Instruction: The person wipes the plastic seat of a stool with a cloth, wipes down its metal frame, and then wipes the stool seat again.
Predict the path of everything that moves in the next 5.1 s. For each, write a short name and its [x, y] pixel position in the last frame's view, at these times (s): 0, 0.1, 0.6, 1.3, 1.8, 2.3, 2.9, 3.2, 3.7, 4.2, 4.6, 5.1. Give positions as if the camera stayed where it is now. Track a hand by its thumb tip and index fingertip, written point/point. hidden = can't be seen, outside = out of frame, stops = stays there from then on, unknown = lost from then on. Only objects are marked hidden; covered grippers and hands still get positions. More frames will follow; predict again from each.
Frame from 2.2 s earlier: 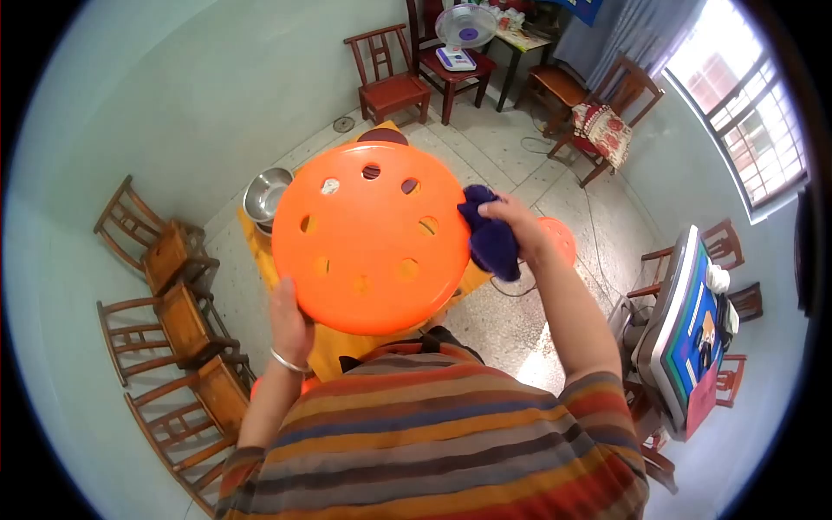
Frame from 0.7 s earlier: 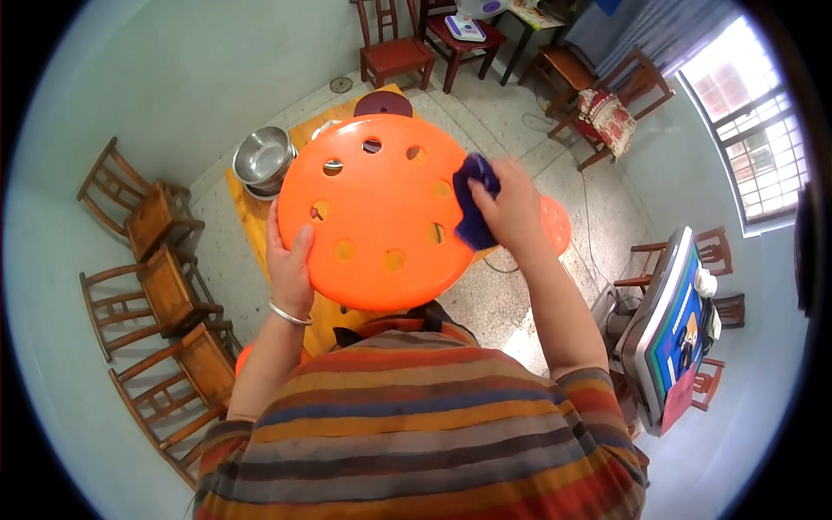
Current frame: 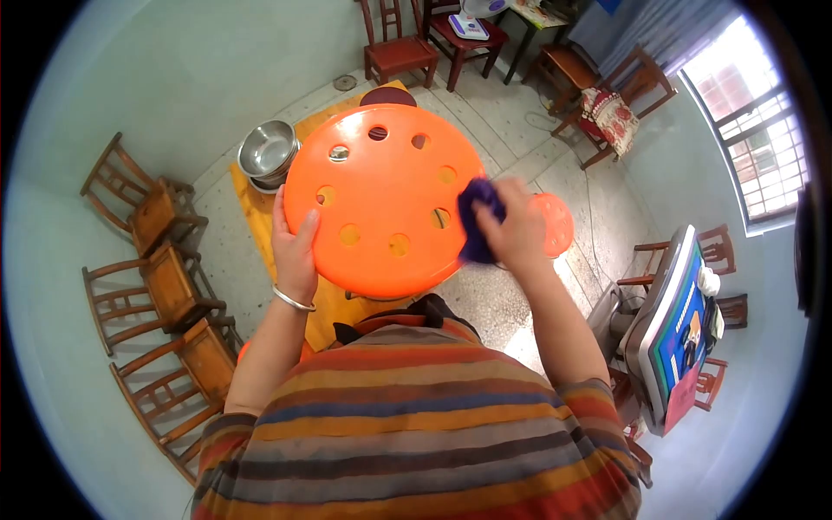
orange plastic stool with metal frame: [383, 203] [382, 201] [377, 202] [376, 205] [377, 205] [389, 200] [423, 216] [419, 214] [426, 212] [464, 187] [445, 210] [438, 196]
dark purple cloth: [478, 220] [482, 211] [416, 205] [378, 190] [512, 178] [513, 236] [517, 258] [506, 264] [511, 256] [569, 196] [537, 216] [483, 211]
left hand: [314, 210]/[291, 184] [311, 212]/[289, 186] [314, 212]/[290, 186] [313, 212]/[289, 186] [310, 214]/[286, 190] [310, 199]/[304, 189] [435, 224]/[399, 199] [462, 233]/[437, 207] [478, 223]/[453, 196] [348, 229]/[338, 207] [338, 270]/[348, 250] [462, 273]/[430, 220]
right hand: [480, 207]/[487, 192] [482, 198]/[492, 181] [404, 219]/[393, 197] [359, 182]/[362, 167] [511, 154]/[516, 152] [521, 207]/[498, 207] [504, 238]/[481, 233] [493, 243]/[478, 236] [504, 235]/[489, 225] [577, 178]/[532, 151] [530, 211]/[483, 183] [468, 193]/[420, 181]

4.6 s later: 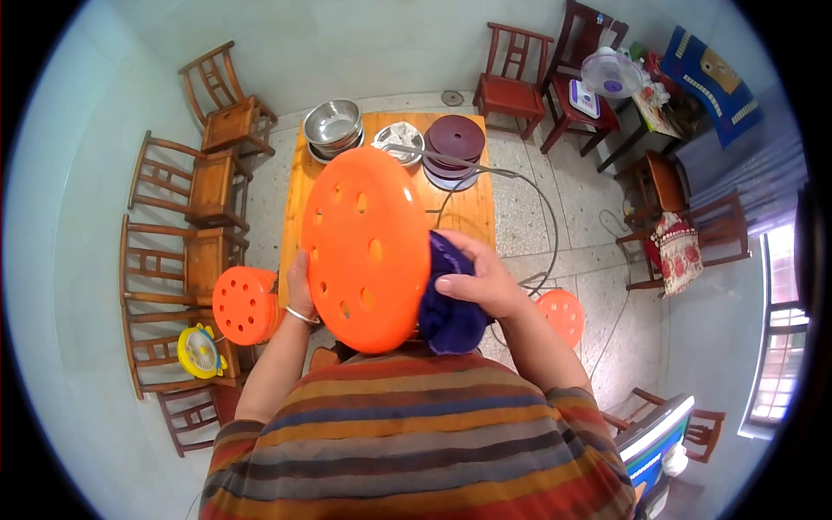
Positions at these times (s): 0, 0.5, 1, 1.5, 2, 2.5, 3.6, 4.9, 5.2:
orange plastic stool with metal frame: [397, 247] [367, 229] [364, 233] [340, 233] [339, 222] [355, 223] [365, 227] [378, 219] [366, 221]
dark purple cloth: [450, 296] [405, 264] [441, 254] [388, 234] [447, 228] [321, 260] [373, 266] [475, 248] [470, 226]
left hand: [300, 248]/[322, 238] [369, 307]/[350, 245] [300, 258]/[285, 212] [292, 262]/[274, 229] [304, 256]/[287, 218] [309, 267]/[288, 225] [293, 245]/[286, 222] [314, 234]/[306, 192] [316, 244]/[309, 200]
right hand: [437, 287]/[418, 238] [392, 239]/[370, 209] [438, 253]/[444, 226] [394, 234]/[393, 212] [458, 213]/[468, 195] [330, 261]/[330, 249] [381, 274]/[380, 253] [492, 241]/[516, 223] [476, 234]/[483, 216]

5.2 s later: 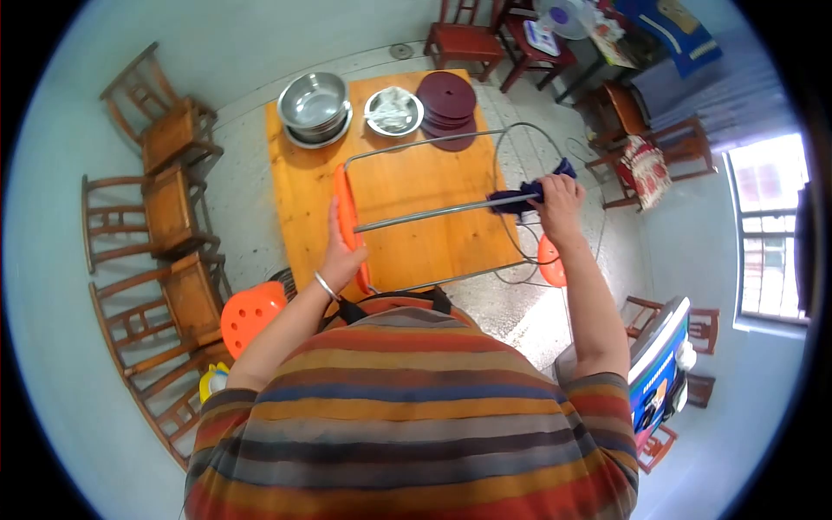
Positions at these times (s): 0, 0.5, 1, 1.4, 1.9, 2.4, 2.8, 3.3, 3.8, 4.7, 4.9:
orange plastic stool with metal frame: [435, 212] [443, 207] [443, 216] [449, 207] [455, 227] stops
dark purple cloth: [526, 194] [368, 230] [576, 208] [402, 226] [483, 209] [437, 232] [415, 202] [420, 183] [502, 230] [482, 267] [485, 255]
left hand: [363, 248]/[338, 198] [365, 249]/[335, 194] [366, 259]/[338, 207] [367, 260]/[335, 210] [446, 249]/[455, 227] [428, 205]/[422, 142] [367, 143]/[371, 101] [338, 155]/[342, 120] [354, 198]/[352, 179] [401, 288]/[403, 282] [411, 282]/[407, 276]
right hand: [533, 201]/[540, 183] [379, 221]/[374, 214] [527, 205]/[528, 198] [424, 229]/[420, 217] [545, 168]/[503, 157] [467, 212]/[441, 197] [473, 238]/[479, 193] [528, 198]/[534, 182] [651, 251]/[667, 245] [519, 289]/[518, 284] [519, 269]/[540, 257]

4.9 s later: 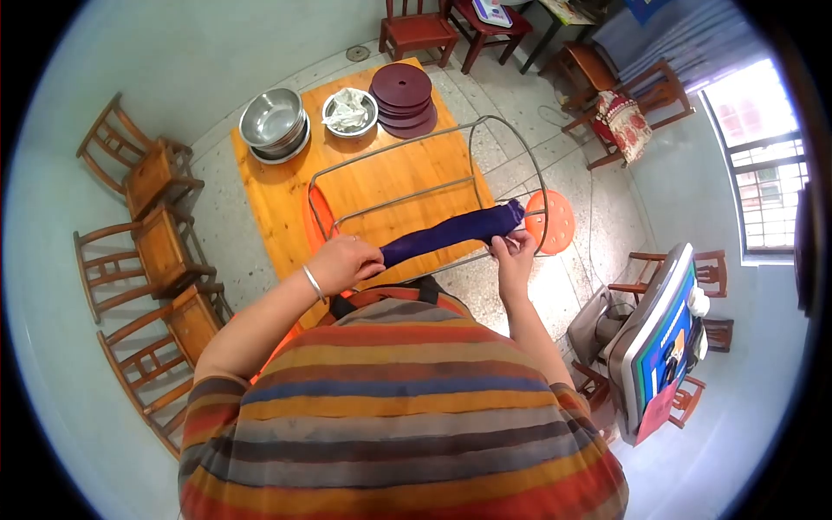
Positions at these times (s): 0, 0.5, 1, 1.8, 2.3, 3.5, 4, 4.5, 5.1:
dark purple cloth: [452, 231] [469, 240] [357, 245] [439, 236] [450, 231] [521, 212] [546, 168] [537, 191] [521, 186]
left hand: [380, 271]/[375, 266] [379, 255]/[378, 253] [352, 205]/[388, 202] [407, 247]/[425, 212] [324, 221]/[301, 205] [325, 219]/[302, 203] [321, 194]/[313, 188] [310, 229]/[304, 205] [349, 271]/[308, 254]
right hand: [493, 241]/[514, 224] [512, 226]/[511, 214] [339, 283]/[333, 252] [482, 224]/[450, 212] [432, 244]/[431, 228] [523, 232]/[524, 207] [542, 176]/[553, 163] [537, 188]/[537, 172] [527, 186]/[528, 171]

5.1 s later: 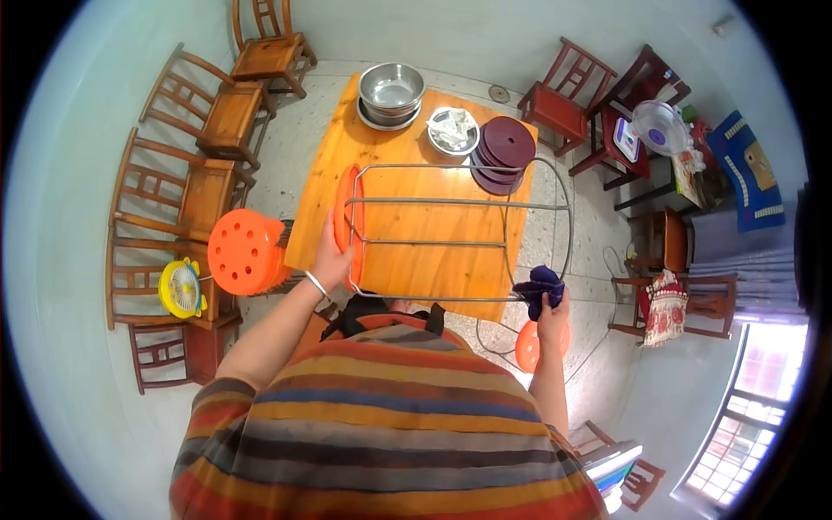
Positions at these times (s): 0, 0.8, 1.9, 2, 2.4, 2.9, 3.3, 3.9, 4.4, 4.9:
orange plastic stool with metal frame: [439, 231] [436, 217] [435, 219] [436, 220] [447, 232] [440, 231] [443, 233] [450, 234] [448, 253] [444, 230]
dark purple cloth: [539, 290] [549, 196] [522, 185] [522, 196] [399, 216] [539, 222] [381, 230] [564, 228] [562, 254] [560, 269]
left hand: [353, 244]/[334, 206] [354, 196]/[336, 174] [352, 224]/[335, 190] [351, 224]/[334, 192] [345, 225]/[339, 205] [355, 216]/[341, 194] [350, 232]/[335, 208] [354, 232]/[343, 207] [342, 230]/[333, 220] [338, 213]/[332, 176]
right hand: [544, 293]/[554, 282] [551, 212]/[565, 181] [536, 194]/[528, 171] [526, 206]/[522, 185] [360, 232]/[357, 218] [549, 236]/[546, 210] [370, 238]/[376, 222] [580, 225]/[584, 206] [559, 242]/[560, 242] [563, 266]/[567, 257]

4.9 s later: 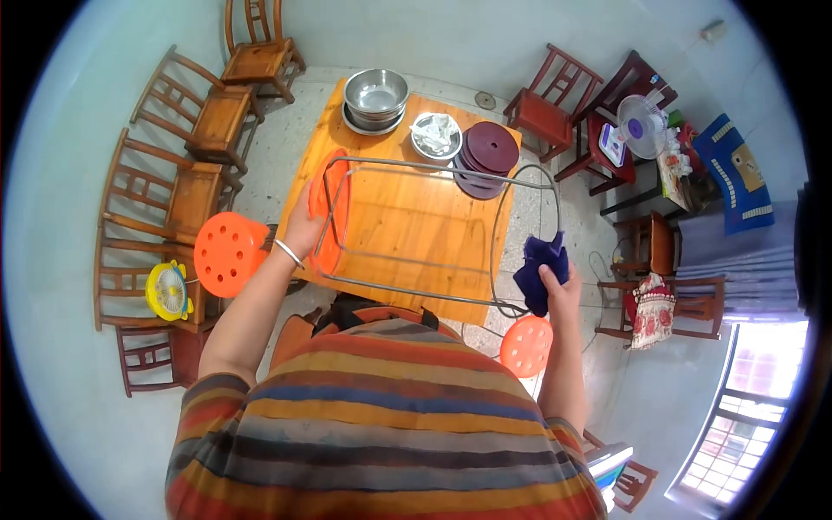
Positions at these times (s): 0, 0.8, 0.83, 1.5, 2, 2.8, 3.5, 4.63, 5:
orange plastic stool with metal frame: [422, 231] [417, 229] [415, 227] [401, 213] [403, 213] [405, 218] [412, 226] [415, 216] [407, 225]
dark purple cloth: [539, 270] [528, 283] [536, 274] [358, 176] [508, 202] [507, 226] [447, 220] [518, 266] [489, 305]
left hand: [319, 215]/[314, 178] [318, 207]/[310, 171] [319, 207]/[311, 171] [322, 203]/[318, 167] [324, 206]/[317, 172] [323, 222]/[314, 186] [318, 234]/[314, 196] [325, 195]/[334, 175] [316, 229]/[310, 190]
right hand: [543, 267]/[547, 258] [537, 280]/[547, 273] [540, 272]/[552, 263] [347, 183]/[345, 173] [510, 209]/[508, 194] [514, 237]/[513, 214] [461, 229]/[450, 211] [531, 248]/[540, 246] [498, 307]/[510, 298]

